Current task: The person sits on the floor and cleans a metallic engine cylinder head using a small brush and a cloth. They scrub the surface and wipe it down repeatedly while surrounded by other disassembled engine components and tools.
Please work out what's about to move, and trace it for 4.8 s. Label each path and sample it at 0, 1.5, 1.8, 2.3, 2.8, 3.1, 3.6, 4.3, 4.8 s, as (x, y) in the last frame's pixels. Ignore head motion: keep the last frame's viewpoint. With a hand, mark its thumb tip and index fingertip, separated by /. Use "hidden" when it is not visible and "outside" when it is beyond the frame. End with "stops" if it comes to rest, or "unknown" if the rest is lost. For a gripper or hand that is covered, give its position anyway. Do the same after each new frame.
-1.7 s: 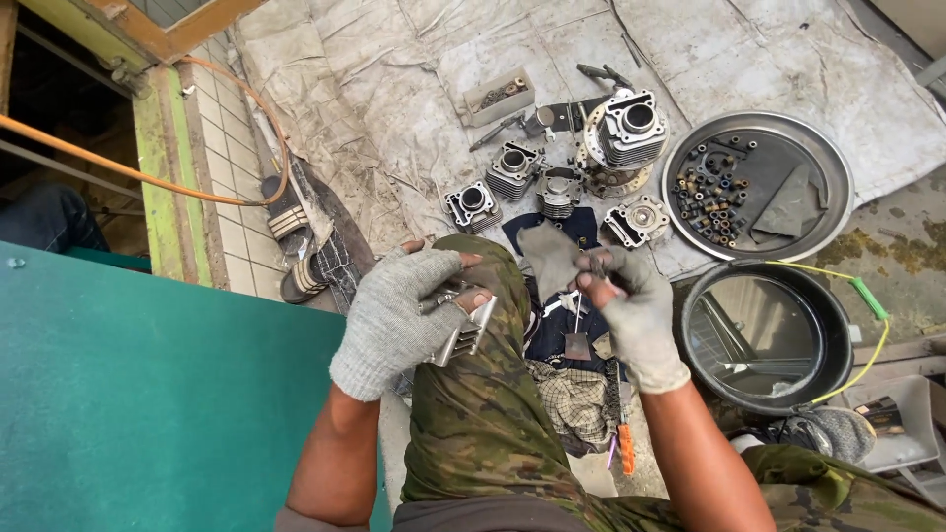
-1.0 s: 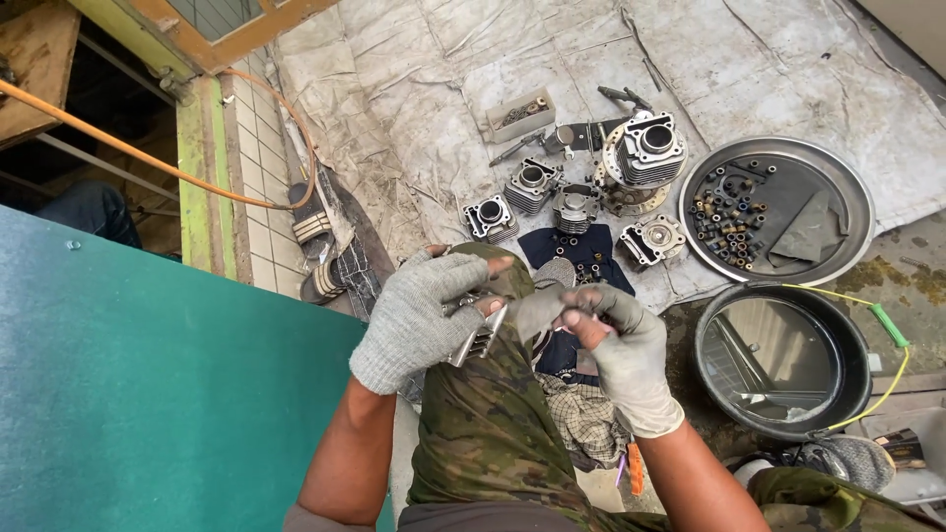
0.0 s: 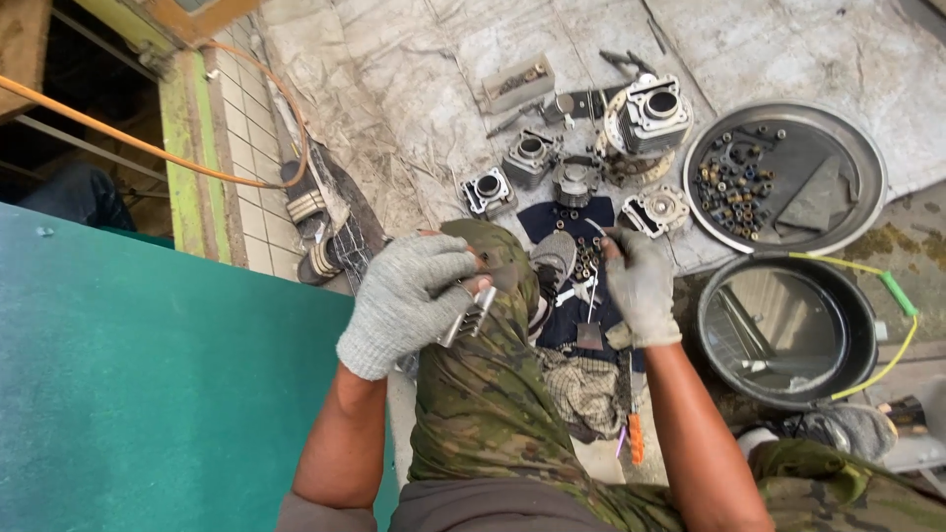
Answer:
finned metal engine cylinder with side tensioner: (458, 307) (457, 286) (449, 279) (448, 263) (440, 256) (439, 262) (431, 271) (450, 253) (449, 274)
gray piece of sandpaper: (500, 278) (616, 230) (612, 296) (615, 306) (609, 317) (574, 273) (612, 317) (615, 302) (565, 242)
small pink-handled scissors: (606, 242) (620, 322) stops
left hand: (486, 279)/(479, 275) (481, 284)/(478, 243) (465, 278)/(465, 248) (458, 272)/(458, 248) (438, 259)/(442, 247) (440, 265)/(442, 249) (426, 268)/(432, 254) (441, 258)/(448, 244) (455, 279)/(462, 255)
right hand: (603, 242)/(601, 234) (629, 228)/(628, 222) (607, 292)/(609, 292) (609, 311)/(618, 301) (583, 323)/(593, 319) (577, 270)/(570, 258) (598, 361)/(608, 357) (607, 307)/(615, 318) (578, 250)/(584, 246)

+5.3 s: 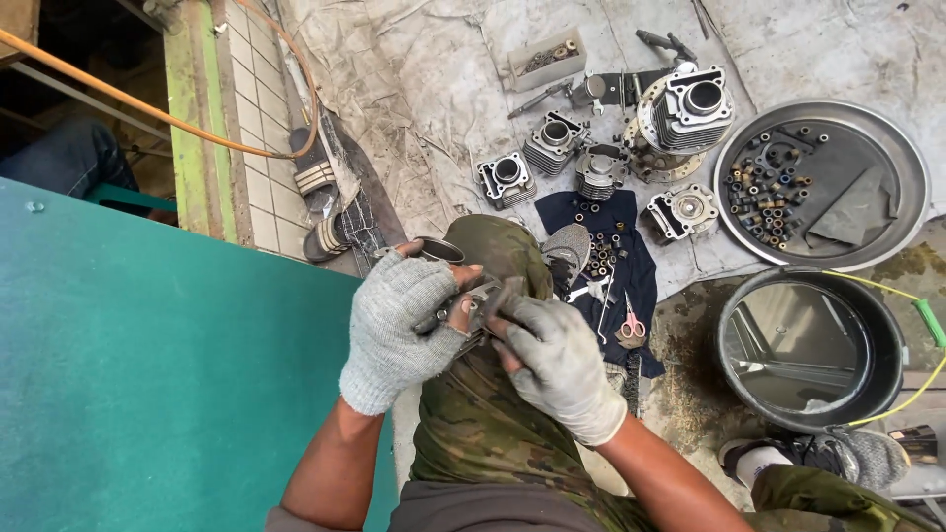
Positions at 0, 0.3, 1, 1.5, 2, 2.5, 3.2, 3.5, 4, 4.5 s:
finned metal engine cylinder with side tensioner: (455, 296) (457, 299) (462, 302) (455, 305) (441, 313) (441, 311) (461, 306) (466, 307) (464, 303) (448, 310)
gray piece of sandpaper: (501, 299) (506, 293) (501, 311) (482, 338) (547, 312) (468, 365) (482, 362) (485, 362) (580, 310) (514, 342)
left hand: (468, 298)/(479, 274) (489, 312)/(440, 235) (495, 308)/(464, 267) (482, 322)/(453, 267) (440, 330)/(420, 271) (448, 340)/(417, 277) (483, 333)/(451, 272) (491, 331)/(460, 269) (481, 309)/(456, 255) (450, 338)/(424, 275)
right hand: (496, 342)/(496, 329) (498, 335)/(488, 320) (495, 333)/(487, 330) (480, 347)/(471, 346) (542, 331)/(544, 331) (495, 373)/(462, 338) (505, 358)/(477, 344) (506, 369)/(472, 347) (584, 303)/(580, 291) (523, 343)/(505, 327)

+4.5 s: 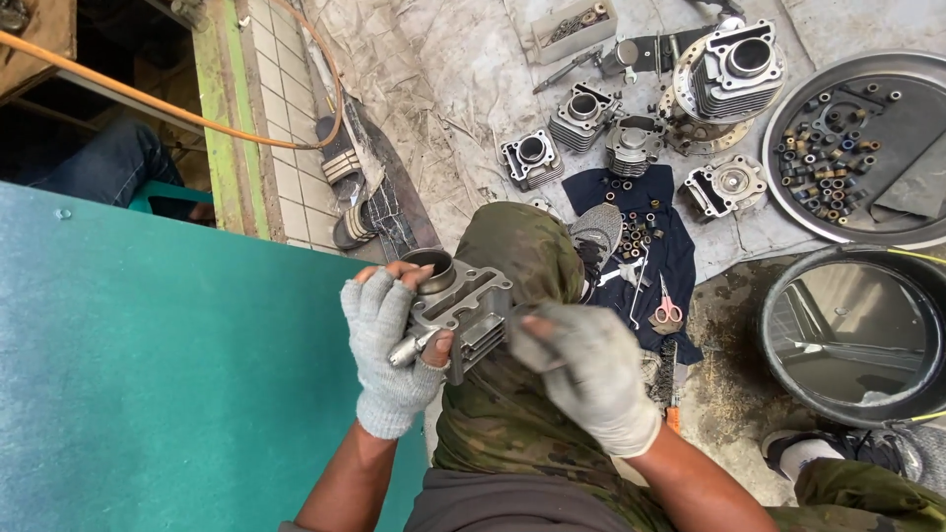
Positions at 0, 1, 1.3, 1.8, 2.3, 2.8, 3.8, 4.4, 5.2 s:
finned metal engine cylinder with side tensioner: (455, 307) (471, 300) (468, 310) (469, 310) (471, 312) (474, 318) (478, 319) stops
gray piece of sandpaper: (529, 337) (503, 339) (502, 344) (483, 366) (503, 346) (500, 352) (515, 346) (557, 333) (512, 369)
left hand: (456, 337)/(431, 271) (478, 339)/(460, 274) (473, 348)/(455, 281) (459, 357)/(455, 284) (466, 361)/(456, 290) (480, 362)/(461, 293) (510, 357)/(477, 290) (493, 368)/(463, 306) (492, 370)/(461, 311)
right hand: (535, 339)/(516, 324) (530, 358)/(498, 329) (526, 349)/(500, 328) (495, 370)/(472, 355) (520, 357)/(500, 333) (528, 369)/(498, 341) (525, 354)/(510, 344) (593, 344)/(562, 315) (518, 378)/(497, 358)

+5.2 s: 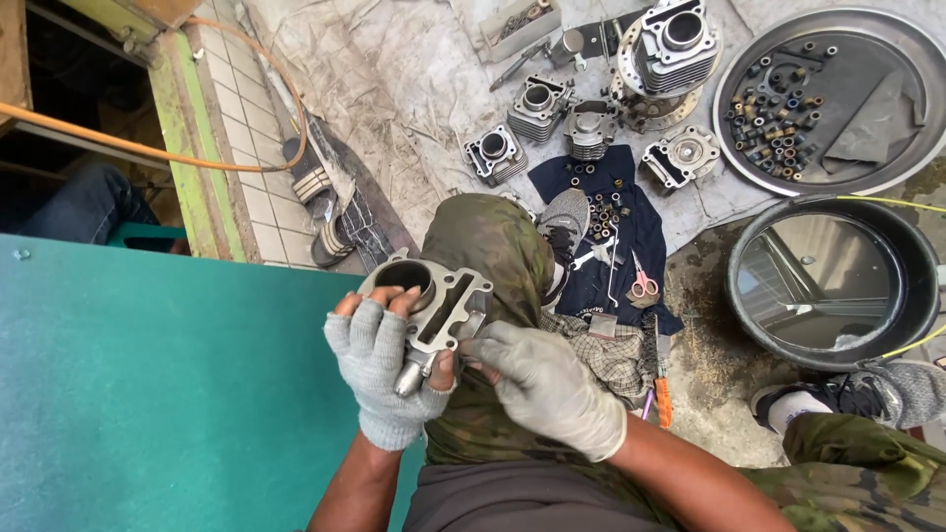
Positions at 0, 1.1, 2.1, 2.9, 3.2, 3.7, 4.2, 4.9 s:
gray piece of sandpaper: (475, 352) (482, 319) (473, 322) (471, 337) (476, 321) (483, 321) (485, 327) (465, 353)
right hand: (481, 359)/(459, 343) (514, 331)/(479, 306) (502, 344)/(473, 309) (508, 348)/(465, 327) (500, 343)/(476, 312) (508, 330)/(483, 319) (487, 337)/(473, 319) (492, 372)/(458, 330)

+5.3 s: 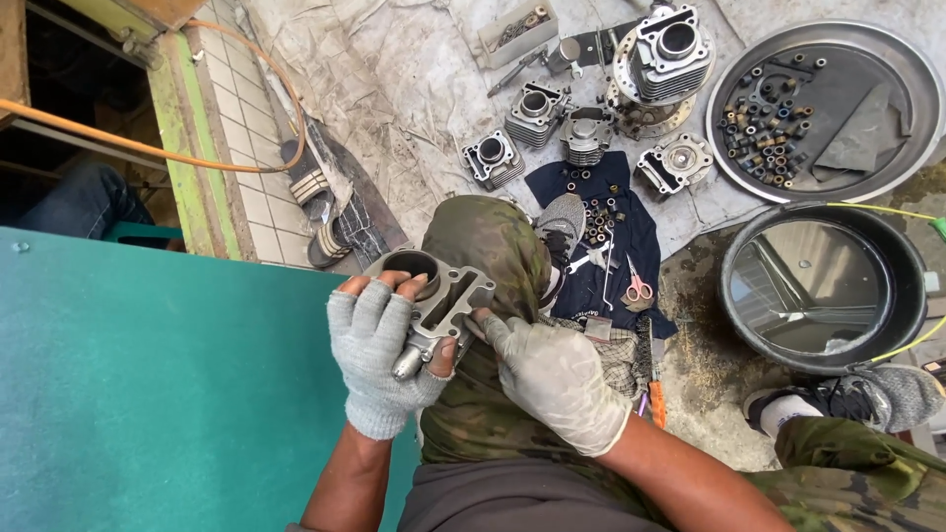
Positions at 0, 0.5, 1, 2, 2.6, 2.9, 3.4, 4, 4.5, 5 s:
gray piece of sandpaper: (477, 324) (482, 325) (477, 327) (483, 315) (479, 318) (465, 328) (459, 341) (459, 359) (482, 325) (491, 338)
left hand: (457, 345)/(427, 283) (451, 344)/(426, 289) (452, 340)/(426, 285) (442, 337)/(413, 277) (461, 335)/(430, 275) (447, 306)/(430, 259) (429, 294)/(415, 250) (428, 360)/(407, 304) (450, 351)/(421, 293) (427, 349)/(403, 293)
right hand: (505, 345)/(483, 311) (509, 345)/(482, 308) (498, 349)/(480, 310) (508, 331)/(496, 322) (508, 328)/(478, 309) (499, 341)/(461, 309) (475, 364)/(454, 335) (491, 376)/(455, 343) (502, 339)/(481, 311) (532, 366)/(498, 329)

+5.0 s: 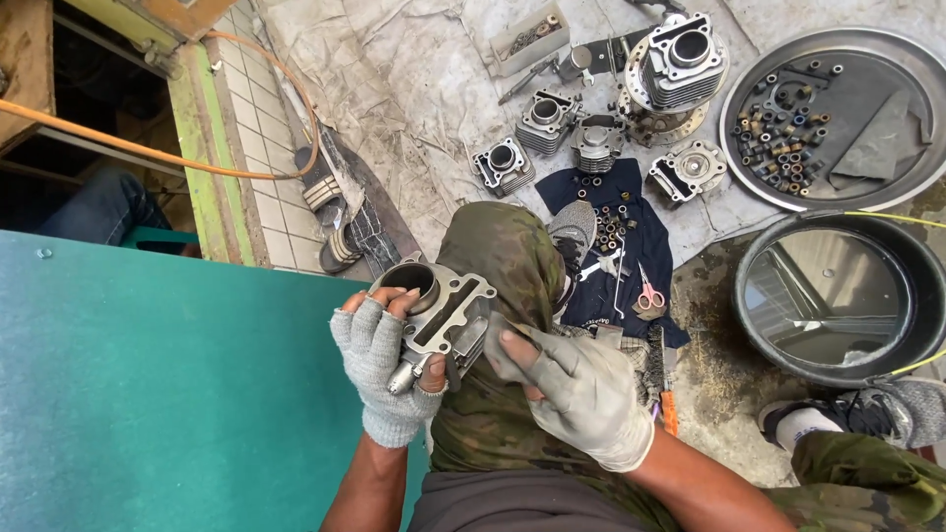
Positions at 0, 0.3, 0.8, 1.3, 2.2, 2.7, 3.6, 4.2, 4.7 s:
finned metal engine cylinder with side tensioner: (436, 318) (433, 314) (437, 316) (440, 318) (437, 314) (439, 319) (463, 315) (477, 341) (466, 333)
gray piece of sandpaper: (503, 346) (479, 332) (469, 368) (482, 337) (478, 330) (476, 358) (500, 330) (507, 382) (522, 341)
left hand: (439, 356)/(415, 300) (441, 360)/(416, 302) (455, 362)/(423, 295) (459, 357)/(428, 294) (443, 350)/(418, 294) (463, 356)/(431, 294) (434, 315)/(446, 257) (477, 394)/(454, 335) (481, 392)/(449, 322)
right hand: (544, 374)/(510, 337) (514, 356)/(481, 317) (473, 383)/(451, 364) (507, 354)/(483, 331) (511, 352)/(479, 311) (493, 371)/(467, 355) (532, 358)/(511, 329) (549, 417)/(505, 373) (576, 366)/(521, 326)

